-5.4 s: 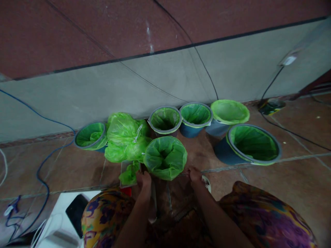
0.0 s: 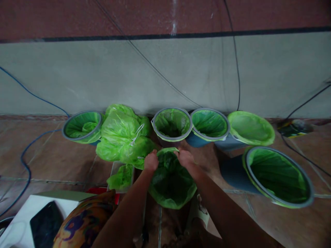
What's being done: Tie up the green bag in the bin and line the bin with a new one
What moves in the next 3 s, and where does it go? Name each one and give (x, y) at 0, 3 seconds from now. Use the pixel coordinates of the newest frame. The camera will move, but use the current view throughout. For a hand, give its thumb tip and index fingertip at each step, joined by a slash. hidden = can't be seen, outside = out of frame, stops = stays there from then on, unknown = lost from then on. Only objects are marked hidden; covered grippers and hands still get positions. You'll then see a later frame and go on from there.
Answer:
gray bin rim ring: (172, 124) (173, 174)
left hand: (156, 158)/(157, 154) (150, 169)/(150, 171)

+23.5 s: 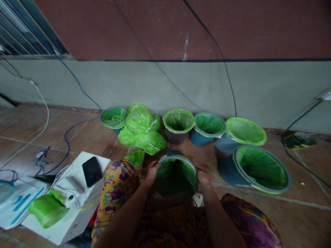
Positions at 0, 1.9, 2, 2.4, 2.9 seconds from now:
dark plastic waste bin: (176, 176) (179, 174) (179, 170) (181, 156) (181, 155)
gray bin rim ring: (177, 174) (179, 169) (180, 166) (182, 153) (181, 153)
green trash bag: (176, 178) (179, 173) (179, 169) (182, 153) (182, 151)
right hand: (196, 167)/(195, 169) (188, 151)/(187, 152) (191, 149)/(191, 149) (199, 157)/(200, 153) (178, 167)/(177, 164)

